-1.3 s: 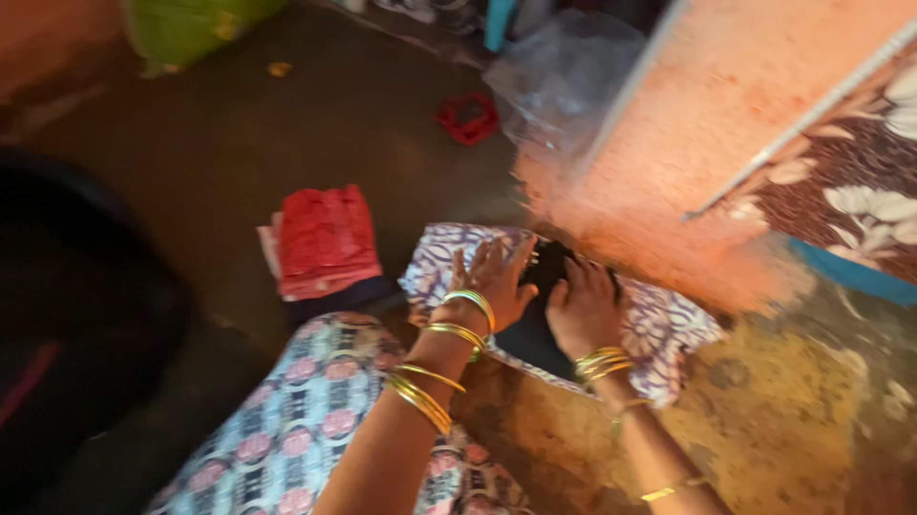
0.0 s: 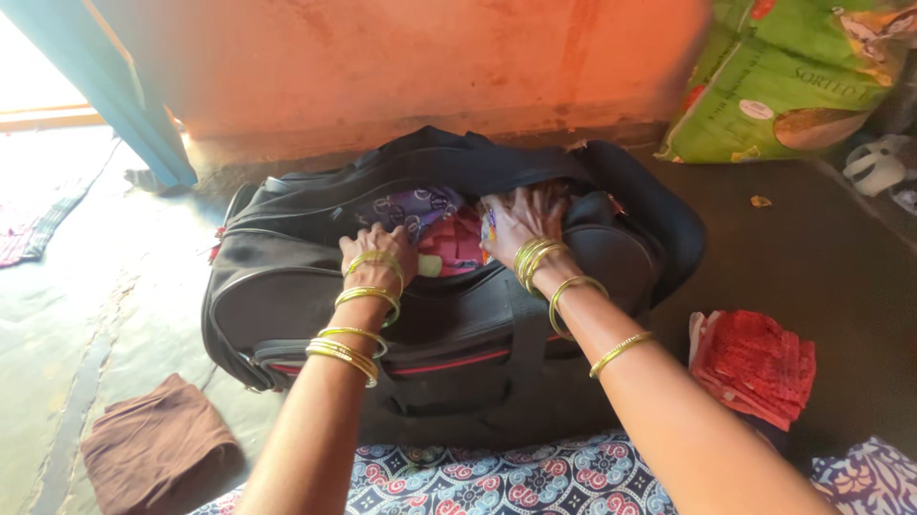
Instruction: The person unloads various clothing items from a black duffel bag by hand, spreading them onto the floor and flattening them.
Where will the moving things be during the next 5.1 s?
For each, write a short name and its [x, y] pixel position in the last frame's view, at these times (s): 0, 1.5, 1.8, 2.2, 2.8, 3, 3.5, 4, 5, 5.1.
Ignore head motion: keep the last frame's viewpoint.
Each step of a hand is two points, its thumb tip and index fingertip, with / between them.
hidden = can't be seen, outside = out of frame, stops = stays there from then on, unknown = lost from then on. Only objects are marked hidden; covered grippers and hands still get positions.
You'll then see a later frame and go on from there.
cream floral-print garment: [490, 232] [499, 230] [504, 229] [504, 223] [495, 211] [476, 208] [480, 192] [482, 137] [433, 193] [428, 195]
left hand: [410, 243]/[402, 239] [412, 248]/[404, 244] [408, 247]/[402, 247] [409, 246]/[402, 245] [410, 244]/[401, 246] [410, 244]/[401, 242] [414, 244]/[413, 225] [439, 177]/[448, 168] [359, 117]/[348, 78] [389, 106]/[373, 61]
right hand: [488, 248]/[491, 200] [502, 206]/[519, 198] [501, 213]/[532, 201] [503, 212]/[533, 176] [494, 223]/[504, 186] [490, 225]/[486, 184] [477, 201]/[488, 164] [506, 85]/[516, 70] [501, 134]/[547, 89] [455, 161]/[505, 69]

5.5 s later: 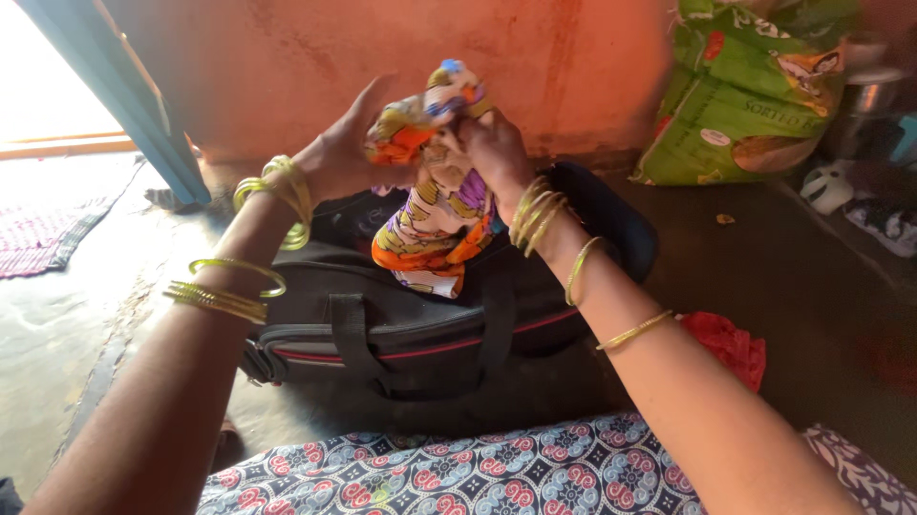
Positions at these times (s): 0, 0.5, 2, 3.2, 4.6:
cream floral-print garment: [437, 186] [439, 186] [440, 183] [429, 211] [419, 234]
left hand: [413, 177]/[399, 89] [417, 160]/[399, 135] [412, 87]/[377, 32] [383, 176]/[386, 179] [380, 36]/[382, 37]
right hand: [456, 116]/[447, 120] [483, 147]/[478, 150] [431, 125]/[433, 94] [491, 73]/[474, 112] [385, 100]/[375, 78]

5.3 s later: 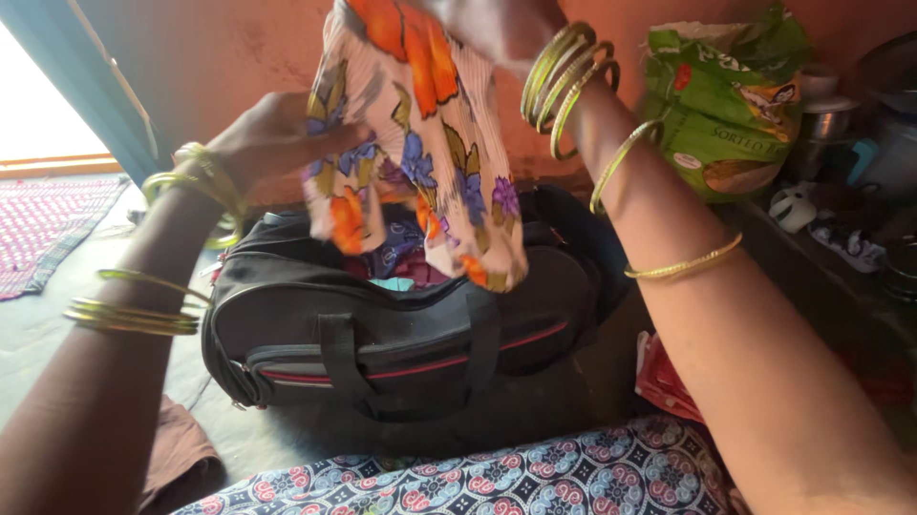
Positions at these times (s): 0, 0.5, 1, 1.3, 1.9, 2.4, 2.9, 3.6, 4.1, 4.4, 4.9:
cream floral-print garment: [418, 143] [353, 238] [418, 238] [383, 282] [379, 218] [212, 269] [84, 374] [144, 464] [146, 422] [117, 418] [157, 391]
left hand: [361, 136]/[352, 125] [320, 194]/[352, 188] [399, 224]/[430, 219] [385, 228]/[394, 229] [270, 167]/[308, 206] [164, 232]/[223, 225] [64, 374]/[86, 361] [124, 461]/[130, 457] [93, 469]/[98, 459] [112, 455]/[84, 440] [121, 473]/[99, 445]

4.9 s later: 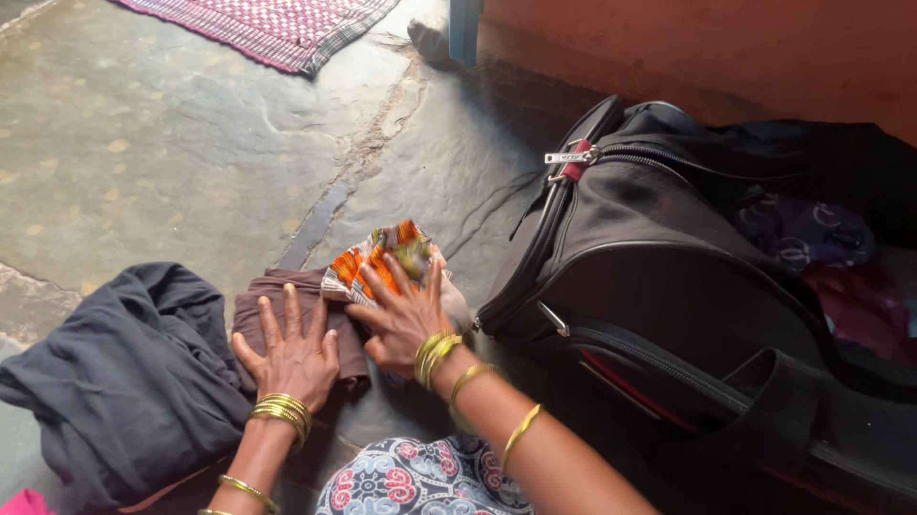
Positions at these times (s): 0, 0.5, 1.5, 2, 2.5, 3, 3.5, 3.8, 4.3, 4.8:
cream floral-print garment: [394, 279] [387, 288] [476, 371] stops
red polka-dot garment: hidden hidden hidden hidden hidden [715, 275] [733, 289] [721, 293] [723, 259] [717, 246]
left hand: [333, 335]/[323, 297] [334, 334]/[319, 300] [777, 210]/[749, 220] [735, 279]/[712, 271] [756, 278]/[728, 265] [748, 237]/[708, 247] [744, 266]/[733, 237] [747, 278]/[773, 218] [718, 260]/[733, 177] [702, 237]/[694, 182]
right hand: [370, 344]/[347, 305] [353, 299]/[350, 259] [898, 283]/[875, 262] [777, 342]/[801, 276] [797, 314]/[804, 253] [713, 283]/[702, 264] [739, 291]/[721, 262] [704, 307]/[685, 272] [714, 286]/[713, 260] [734, 272]/[740, 237]

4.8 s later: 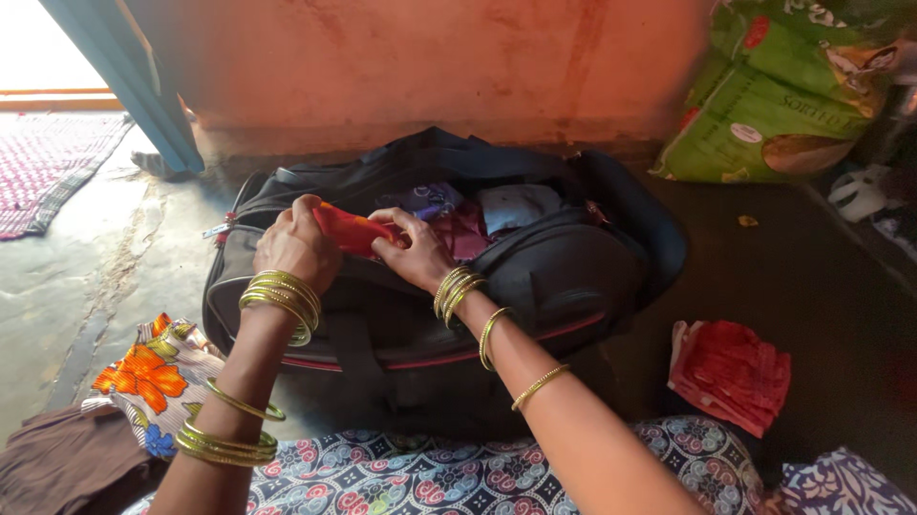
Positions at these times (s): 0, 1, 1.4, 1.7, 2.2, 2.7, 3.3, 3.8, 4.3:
red polka-dot garment: [352, 232] [362, 205] [363, 195] [369, 183] [455, 146] [448, 87] [456, 47] [450, 180] [437, 187]
left hand: [328, 230]/[312, 198] [332, 217]/[314, 196] [326, 218]/[317, 176] [322, 214]/[291, 163] [329, 212]/[332, 191] [431, 211]/[398, 168] [437, 250]/[437, 248] [396, 107]/[411, 109] [393, 180]/[417, 178]
right hand: [375, 243]/[374, 220] [390, 220]/[404, 199] [375, 230]/[378, 201] [394, 197]/[399, 173] [482, 124]/[491, 124] [519, 12]/[518, 31] outside outside [470, 164]/[464, 166]

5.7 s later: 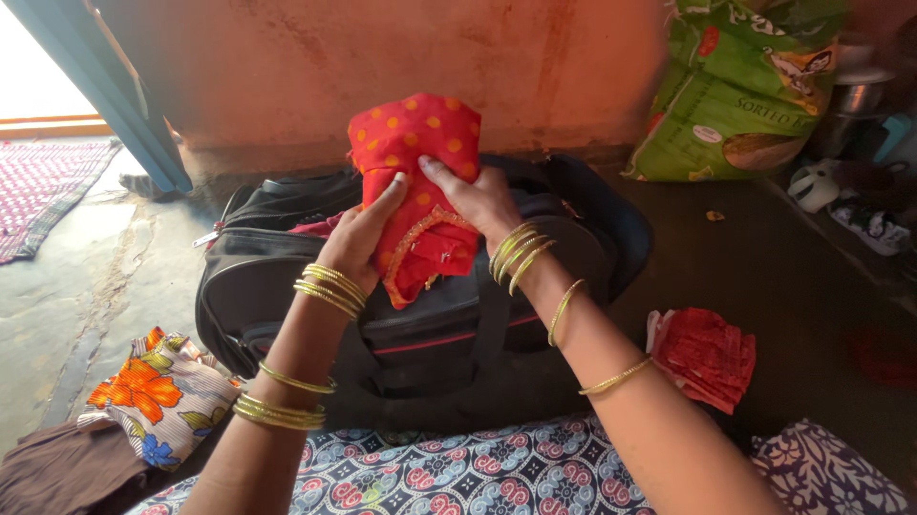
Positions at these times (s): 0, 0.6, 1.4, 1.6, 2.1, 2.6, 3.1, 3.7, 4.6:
red polka-dot garment: [415, 193] [424, 197] [516, 200] [647, 221] [767, 448] [768, 459] [787, 482] [824, 482] [824, 482]
left hand: [397, 174]/[422, 184] [393, 180]/[396, 206] [496, 173]/[519, 199] [632, 209]/[634, 229] [753, 435]/[736, 417] [723, 470]/[723, 441] [731, 474]/[721, 442] [543, 218]/[554, 212] [362, 252]/[360, 246]
right hand: [424, 163]/[427, 169] [433, 169]/[437, 160] [541, 180]/[533, 175] [681, 213]/[664, 206] [812, 453]/[801, 444] [828, 477]/outside [770, 472]/[811, 453] [666, 265]/[668, 247] [388, 233]/[381, 208]

